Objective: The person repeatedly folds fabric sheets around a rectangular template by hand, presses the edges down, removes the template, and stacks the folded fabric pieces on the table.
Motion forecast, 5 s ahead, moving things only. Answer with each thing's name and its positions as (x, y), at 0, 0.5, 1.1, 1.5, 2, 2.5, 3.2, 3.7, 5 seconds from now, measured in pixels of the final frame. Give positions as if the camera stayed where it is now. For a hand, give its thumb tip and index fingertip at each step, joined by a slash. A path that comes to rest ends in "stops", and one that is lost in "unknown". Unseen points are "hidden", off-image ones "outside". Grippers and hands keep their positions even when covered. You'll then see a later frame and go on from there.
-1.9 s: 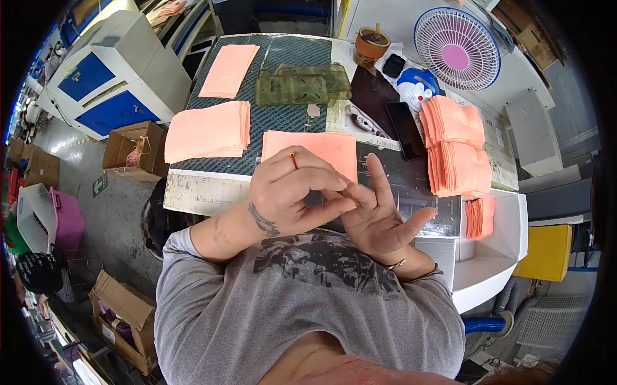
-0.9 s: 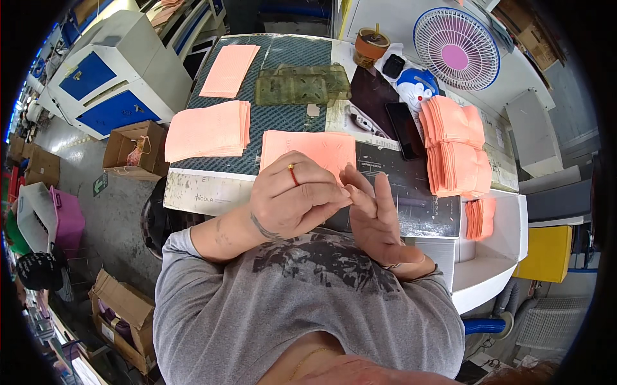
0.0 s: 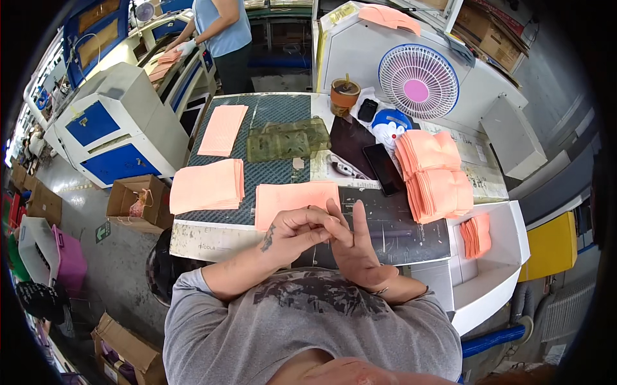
left hand: (330, 237)/(337, 224) (321, 231)/(332, 222) (319, 234)/(332, 226) (318, 232)/(329, 227) (311, 233)/(319, 225) (309, 227)/(318, 221) (414, 211)/(415, 212) (349, 241)/(348, 239) (247, 147)/(237, 131)
right hand: (401, 276)/(357, 201) (413, 250)/(352, 195) (391, 291)/(354, 209) unknown

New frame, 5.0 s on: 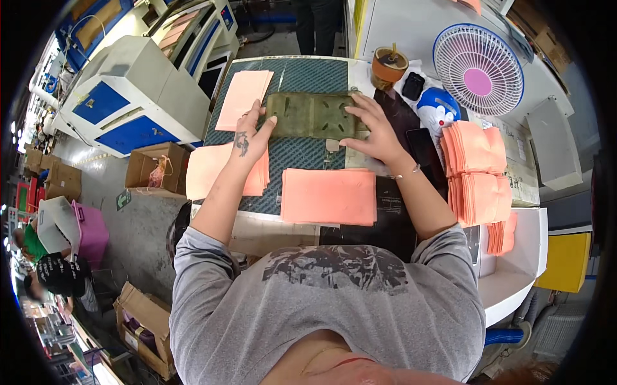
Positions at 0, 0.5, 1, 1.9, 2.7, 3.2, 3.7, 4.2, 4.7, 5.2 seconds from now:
translucent green template: (310, 116) (331, 197) (331, 198) (330, 196) (330, 158) hidden hidden hidden hidden hidden
translucent green template: hidden (332, 112) (332, 112) (332, 112) (332, 112) (332, 112) (330, 109) (337, 187) (334, 196) (334, 196)
peach fabric sheet: (329, 195) (329, 195) (329, 195) (329, 195) (332, 161) (247, 97) (242, 102) stops
left hand: (272, 126)/(260, 106) (293, 204)/(290, 181) (295, 204)/(291, 184) (298, 207)/(288, 177) (309, 166)/(306, 157) (268, 113)/(259, 98) (308, 131)/(294, 105) (297, 198)/(293, 171) (297, 208)/(295, 186) (296, 206)/(294, 185)
right hand: (344, 144)/(347, 111) (364, 226)/(366, 186) (363, 225)/(366, 185) (362, 222)/(366, 183) (367, 175)/(370, 143) (363, 134)/(371, 113) (351, 125)/(357, 101) (372, 212)/(377, 181) unknown

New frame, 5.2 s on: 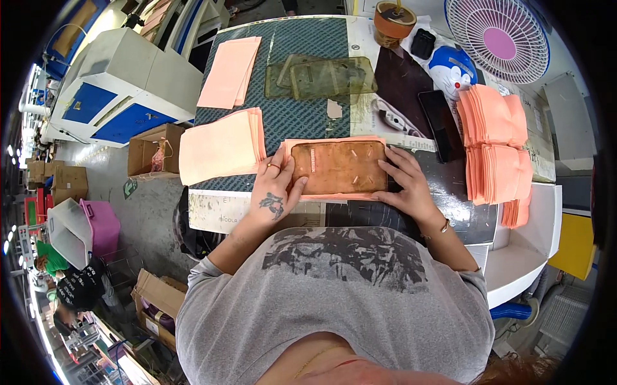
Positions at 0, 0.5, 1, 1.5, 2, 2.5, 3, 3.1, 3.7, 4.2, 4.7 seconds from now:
translucent green template: (338, 167) (337, 168) (329, 105) hidden hidden hidden hidden hidden hidden hidden hidden
translucent green template: (333, 77) (333, 77) (333, 77) (333, 77) (330, 97) (335, 168) (336, 168) (337, 168) (335, 168) hidden hidden
peach fabric sheet: (335, 169) (335, 169) (332, 112) (234, 70) (230, 73) (230, 73) (230, 73) (230, 73) (230, 73) (230, 73) hidden
peach fabric sheet: hidden hidden (333, 168) (333, 168) (333, 168) (333, 168) (333, 168) (333, 168) (333, 168) (305, 78) (220, 73)
left hand: (298, 180)/(294, 157) (318, 190)/(304, 152) (298, 115)/(302, 111) (233, 79)/(229, 66) (282, 106)/(276, 84) (294, 173)/(291, 149) (295, 174)/(291, 151) (296, 174)/(292, 152) (318, 188)/(305, 148) (273, 92)/(275, 89) (290, 80)/(278, 67)
right hand: (376, 195)/(380, 164) (360, 190)/(365, 158) (372, 137)/(372, 110) (372, 93)/(369, 60) (375, 132)/(373, 90) (372, 198)/(374, 158) (372, 198)/(373, 159) (373, 197)/(374, 158) (359, 194)/(360, 158) (371, 115)/(377, 82) (345, 103)/(354, 75)

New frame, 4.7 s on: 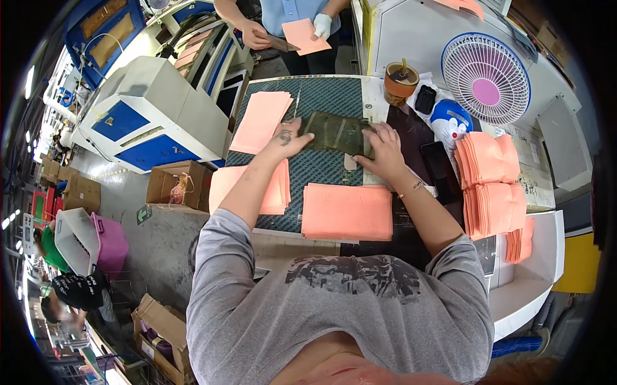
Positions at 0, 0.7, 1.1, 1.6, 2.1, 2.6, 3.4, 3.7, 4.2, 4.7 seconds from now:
translucent green template: (337, 133) (346, 182) (349, 212) (348, 213) (350, 213) (347, 212) hidden hidden hidden hidden
translucent green template: hidden (345, 126) (345, 126) (345, 126) (345, 126) (345, 126) (345, 126) (337, 125) (344, 169) (344, 209)
peach fabric sheet: (347, 212) (347, 212) (347, 212) (347, 212) (347, 212) (347, 212) (266, 123) stops
left hand: (311, 136)/(301, 123) (300, 183)/(301, 169) (314, 216)/(312, 195) (315, 218)/(310, 198) (324, 225)/(310, 195) (334, 234)/(317, 193) (261, 126)/(249, 120) (312, 139)/(302, 118) (301, 176)/(295, 149) (312, 217)/(308, 193)
right hand: (357, 157)/(366, 132) (378, 212)/(385, 182) (378, 242)/(385, 204) unknown

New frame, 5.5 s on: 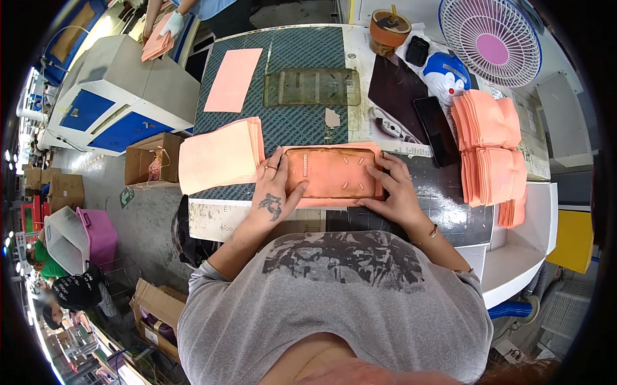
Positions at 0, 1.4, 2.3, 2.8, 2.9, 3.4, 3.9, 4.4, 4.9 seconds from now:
translucent green template: (312, 88) (312, 88) (334, 172) (333, 172) (332, 173) (332, 172) (331, 170) hidden hidden
peach fabric sheet: (331, 175) (234, 79) (231, 80) (231, 80) (231, 80) (231, 80) (231, 80) hidden hidden
peach fabric sheet: hidden (332, 175) (332, 175) (332, 175) (332, 175) (332, 175) (332, 175) (235, 75) (232, 80)
left hand: (300, 184)/(286, 155) (235, 85)/(233, 74) (293, 182)/(290, 158) (295, 184)/(288, 160) (295, 184)/(288, 160) (306, 187)/(286, 156) (310, 190)/(301, 156) (224, 89)/(220, 84) (276, 101)/(264, 86)
right hand: (363, 201)/(369, 169) (359, 107)/(359, 81) (377, 196)/(372, 162) (372, 195)/(366, 161) (372, 196)/(366, 162) (371, 193)/(367, 158) (357, 186)/(354, 151) (347, 107)/(349, 79) (336, 108)/(333, 79)

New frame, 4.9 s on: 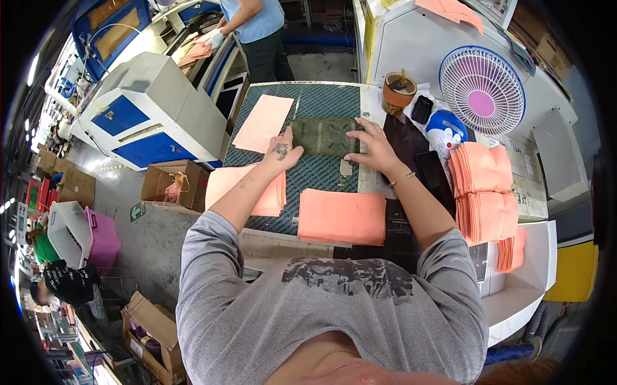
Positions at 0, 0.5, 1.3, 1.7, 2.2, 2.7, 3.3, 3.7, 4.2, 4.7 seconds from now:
translucent green template: (325, 137) (345, 210) (345, 216) (345, 216) (345, 213) hidden hidden hidden hidden hidden
peach fabric sheet: (341, 217) (341, 217) (341, 217) (341, 217) (341, 217) (262, 114) (261, 124) stops
left hand: (299, 148)/(289, 133) (310, 218)/(309, 191) (311, 223)/(308, 199) (314, 224)/(306, 197) (326, 233)/(322, 197) (243, 117)/(247, 120) (287, 217)/(292, 208) (308, 238)/(309, 230) (307, 238)/(309, 232) (283, 225)/(286, 214)
right hand: (349, 159)/(349, 133) (377, 241)/(381, 210) (373, 247)/(377, 217) (371, 245)/(376, 216) (364, 231)/(367, 201) (407, 280)/(406, 278) (410, 292)/(408, 291) (410, 292)/(410, 294) (412, 291)/(411, 289) (395, 294)/(396, 283)

